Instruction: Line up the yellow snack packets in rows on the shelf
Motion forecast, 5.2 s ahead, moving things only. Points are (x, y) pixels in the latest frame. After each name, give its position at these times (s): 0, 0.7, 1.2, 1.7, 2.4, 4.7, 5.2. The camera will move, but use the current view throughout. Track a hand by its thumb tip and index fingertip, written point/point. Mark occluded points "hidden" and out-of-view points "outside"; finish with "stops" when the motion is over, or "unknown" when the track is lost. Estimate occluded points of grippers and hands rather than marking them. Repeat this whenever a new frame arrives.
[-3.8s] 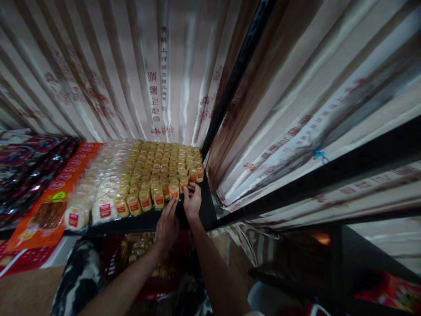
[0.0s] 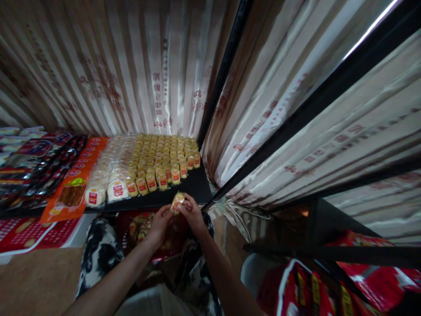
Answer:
yellow snack packet with red label: (178, 203) (198, 176) (193, 168) (191, 166) stops
left hand: (176, 209)/(175, 207) (188, 192)/(189, 185) (188, 188)/(189, 180) (186, 187)/(188, 178) (186, 191)/(189, 181) (157, 234)/(157, 233) (156, 233)/(161, 232)
right hand: (179, 205)/(182, 195) (197, 179)/(200, 174) (194, 171)/(195, 164) (191, 169)/(193, 163) (192, 168)/(192, 163) unknown

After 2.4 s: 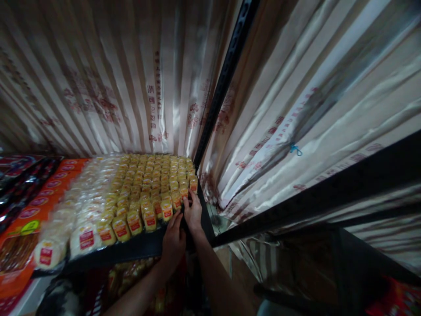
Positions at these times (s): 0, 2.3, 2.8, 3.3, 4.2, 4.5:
yellow snack packet with red label: hidden hidden hidden (138, 280) (163, 264) (161, 259)
left hand: (180, 229)/(183, 214) (144, 285)/(143, 282) (140, 288)/(148, 284) (132, 273)/(140, 268) (159, 274)/(154, 262) (167, 270)/(163, 254)

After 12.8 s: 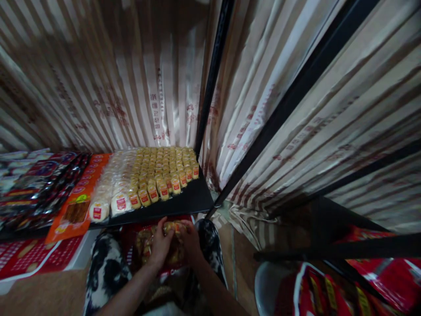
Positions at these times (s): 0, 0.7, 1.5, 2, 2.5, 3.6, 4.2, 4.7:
yellow snack packet with red label: (174, 228) (182, 211) (193, 190) (188, 184) (189, 182) (190, 177) stops
left hand: (170, 228)/(166, 219) (182, 213)/(180, 200) (192, 196)/(191, 190) (180, 199)/(181, 190) (180, 200)/(182, 191) (190, 192)/(190, 184) stops
right hand: (179, 226)/(180, 224) (186, 219)/(186, 207) (193, 194)/(196, 188) (187, 187)/(191, 182) (189, 186)/(192, 180) (193, 181)/(194, 178) (193, 185)/(193, 182) (194, 186)/(193, 182)

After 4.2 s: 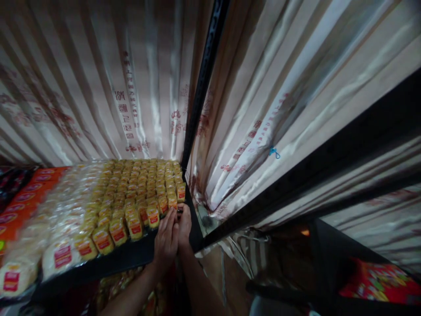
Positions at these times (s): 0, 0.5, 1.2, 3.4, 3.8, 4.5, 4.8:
yellow snack packet with red label: hidden hidden hidden hidden (127, 312) (148, 274) (158, 259)
left hand: (175, 225)/(176, 210) (175, 225)/(176, 210) (171, 266)/(176, 244) (135, 287)/(134, 288) (124, 306)/(126, 304) (142, 281)/(143, 265) (156, 254)/(158, 243)
right hand: (176, 211)/(177, 207) (177, 213)/(177, 206) (175, 243)/(171, 231) (141, 279)/(135, 273) (144, 293)/(141, 285) (163, 269)/(165, 255) (160, 270)/(164, 247)

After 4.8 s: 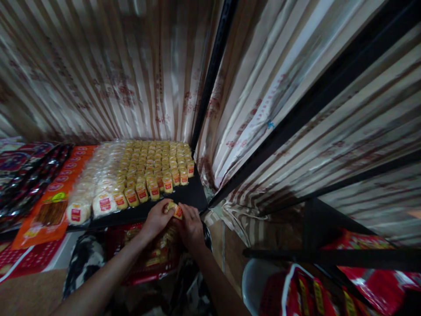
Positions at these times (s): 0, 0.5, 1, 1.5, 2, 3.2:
yellow snack packet with red label: (174, 211) (194, 185) (195, 173) (193, 172) stops
left hand: (173, 209)/(174, 202) (185, 188)/(187, 184) (185, 185)/(187, 180) (185, 184)/(188, 180) (185, 185)/(188, 181) (178, 211)/(184, 208)
right hand: (176, 218)/(179, 203) (192, 189)/(198, 183) (192, 177)/(197, 171) (194, 178)/(197, 171) (194, 178)/(195, 171) (192, 194)/(192, 189)

